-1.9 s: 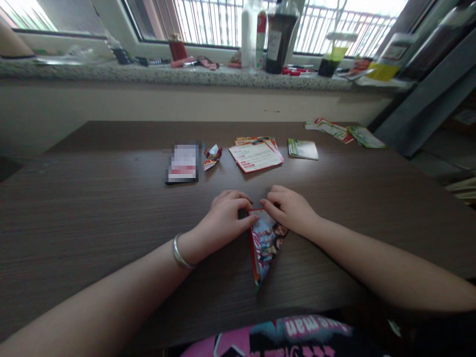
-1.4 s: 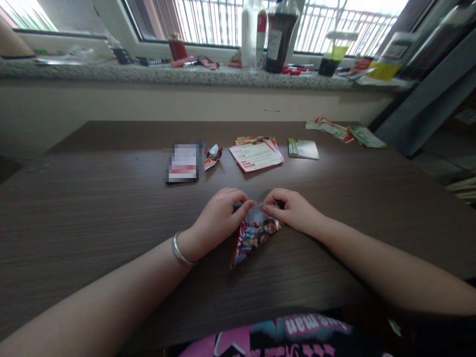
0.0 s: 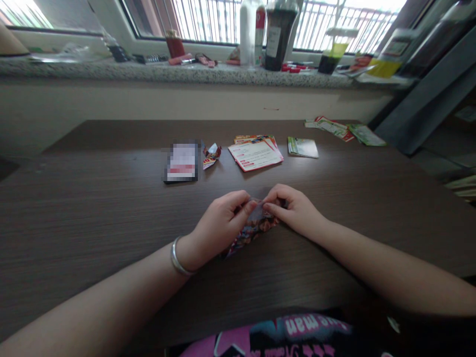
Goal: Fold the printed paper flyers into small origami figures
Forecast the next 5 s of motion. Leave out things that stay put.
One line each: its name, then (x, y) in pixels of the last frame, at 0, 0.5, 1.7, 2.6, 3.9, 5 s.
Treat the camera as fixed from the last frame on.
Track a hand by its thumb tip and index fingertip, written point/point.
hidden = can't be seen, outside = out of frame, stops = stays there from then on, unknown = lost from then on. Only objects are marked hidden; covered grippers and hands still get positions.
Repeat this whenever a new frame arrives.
colorful printed square paper flyer: (252, 225) (252, 226) (251, 227) (248, 223) (244, 219) (246, 214)
left hand: (255, 205)/(247, 218) (254, 206)/(248, 217) (255, 205)/(251, 212) (250, 198)/(243, 206) (238, 196)/(235, 201) (238, 196)/(236, 200)
right hand: (264, 207)/(264, 209) (263, 206)/(261, 207) (264, 203)/(267, 210) (264, 206)/(259, 195) (258, 221)/(247, 216) (264, 228)/(261, 228)

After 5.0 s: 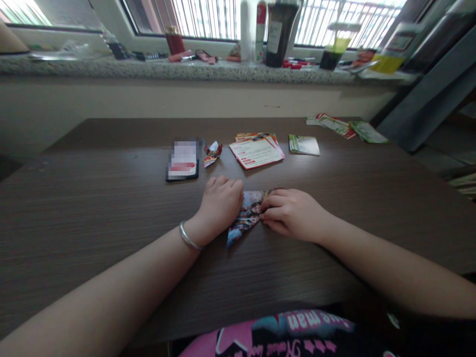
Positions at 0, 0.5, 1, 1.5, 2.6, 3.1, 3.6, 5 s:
colorful printed square paper flyer: (248, 210) (250, 211) (249, 211) (249, 210) (248, 210) (249, 210) (242, 201) (243, 200)
left hand: (240, 192)/(238, 196) (240, 194)/(238, 197) (239, 195)/(238, 198) (239, 195)/(237, 198) (240, 193)/(238, 195) (240, 193)/(238, 196) (233, 185)/(230, 188) (235, 185)/(231, 188)
right hand: (266, 223)/(263, 223) (276, 205)/(275, 205) (284, 196)/(285, 198) (288, 187)/(284, 187) (262, 235)/(253, 233) (260, 247)/(241, 243) (251, 240)/(235, 231) (245, 257)/(230, 242)

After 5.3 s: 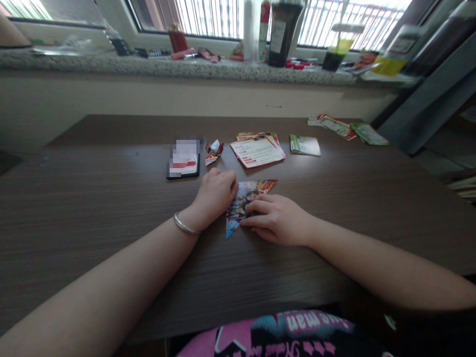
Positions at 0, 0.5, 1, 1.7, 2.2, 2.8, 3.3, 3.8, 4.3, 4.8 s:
colorful printed square paper flyer: (244, 198) (246, 199) (249, 201) (251, 202) (257, 198) (256, 192) (253, 196) (253, 197) (255, 205) (259, 200)
left hand: (236, 184)/(232, 187) (235, 186)/(232, 189) (237, 188)/(232, 191) (234, 184)/(234, 187) (235, 192)/(241, 189) (248, 202)/(248, 203) (244, 190)/(251, 190) (251, 207)/(255, 194) (250, 204)/(253, 191) (246, 212)/(243, 166)
right hand: (253, 229)/(241, 225) (271, 196)/(265, 192) (272, 190)/(274, 182) (264, 202)/(264, 191) (264, 205)/(263, 187) (264, 212)/(263, 201) (269, 206)/(265, 207) (267, 207)/(270, 210) (265, 202)/(272, 208) (274, 187)/(275, 191)

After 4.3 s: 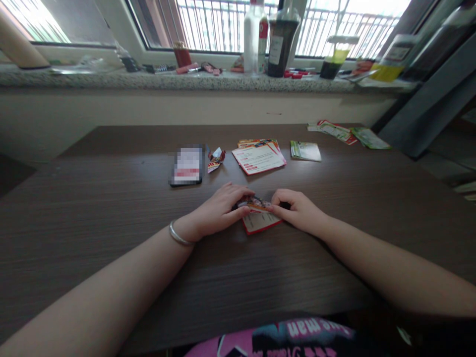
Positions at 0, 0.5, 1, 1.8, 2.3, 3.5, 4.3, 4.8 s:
colorful printed square paper flyer: (258, 212) (262, 206) (266, 203) (263, 205) (256, 201) (249, 208) (252, 200) (255, 196)
left hand: (252, 211)/(256, 198) (249, 219)/(246, 174) (245, 218)/(254, 193) (248, 221)/(265, 209) (253, 219)/(257, 204) (238, 225)/(243, 214) (236, 225)/(248, 210) (256, 217)/(249, 212)
right hand: (268, 209)/(274, 214) (276, 194)/(277, 198) (283, 189)/(288, 195) (281, 192)/(280, 179) (271, 215)/(265, 208) (272, 222)/(262, 214) (276, 212)/(272, 215) (275, 213)/(272, 216)

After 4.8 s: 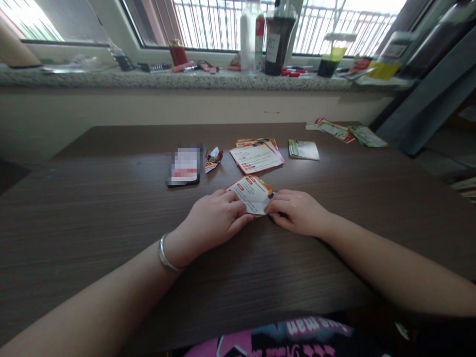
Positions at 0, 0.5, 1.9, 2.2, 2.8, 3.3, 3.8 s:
left hand: (252, 218)/(245, 213) (247, 209)/(240, 211) (239, 202)/(235, 205) (239, 203)/(239, 203) (248, 213)/(251, 205) (245, 213)/(250, 205) (243, 213)/(246, 207)
right hand: (272, 214)/(269, 217) (271, 213)/(266, 214) (268, 213)/(259, 208) (268, 210)/(259, 206) (269, 205)/(260, 202) (270, 205)/(262, 199) (270, 206)/(263, 204)

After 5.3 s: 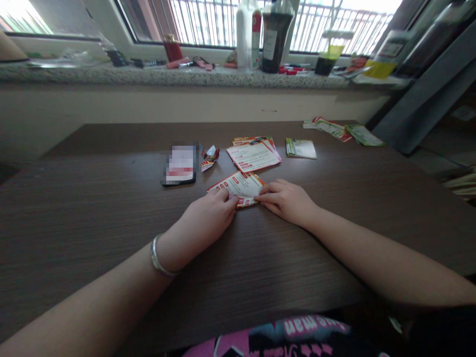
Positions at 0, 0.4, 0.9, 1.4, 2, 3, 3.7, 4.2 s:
left hand: (235, 210)/(239, 203) (235, 209)/(239, 204) (238, 211)/(239, 205) (241, 214)/(246, 199) (245, 217)/(248, 201) (245, 219)/(254, 201) (240, 221)/(253, 204) (239, 221)/(254, 206)
right hand: (262, 204)/(254, 201) (261, 204)/(255, 201) (261, 203)/(255, 200) (267, 202)/(261, 201) (270, 202)/(265, 202) (268, 208)/(256, 204) (268, 208)/(259, 205) (272, 205)/(266, 205)

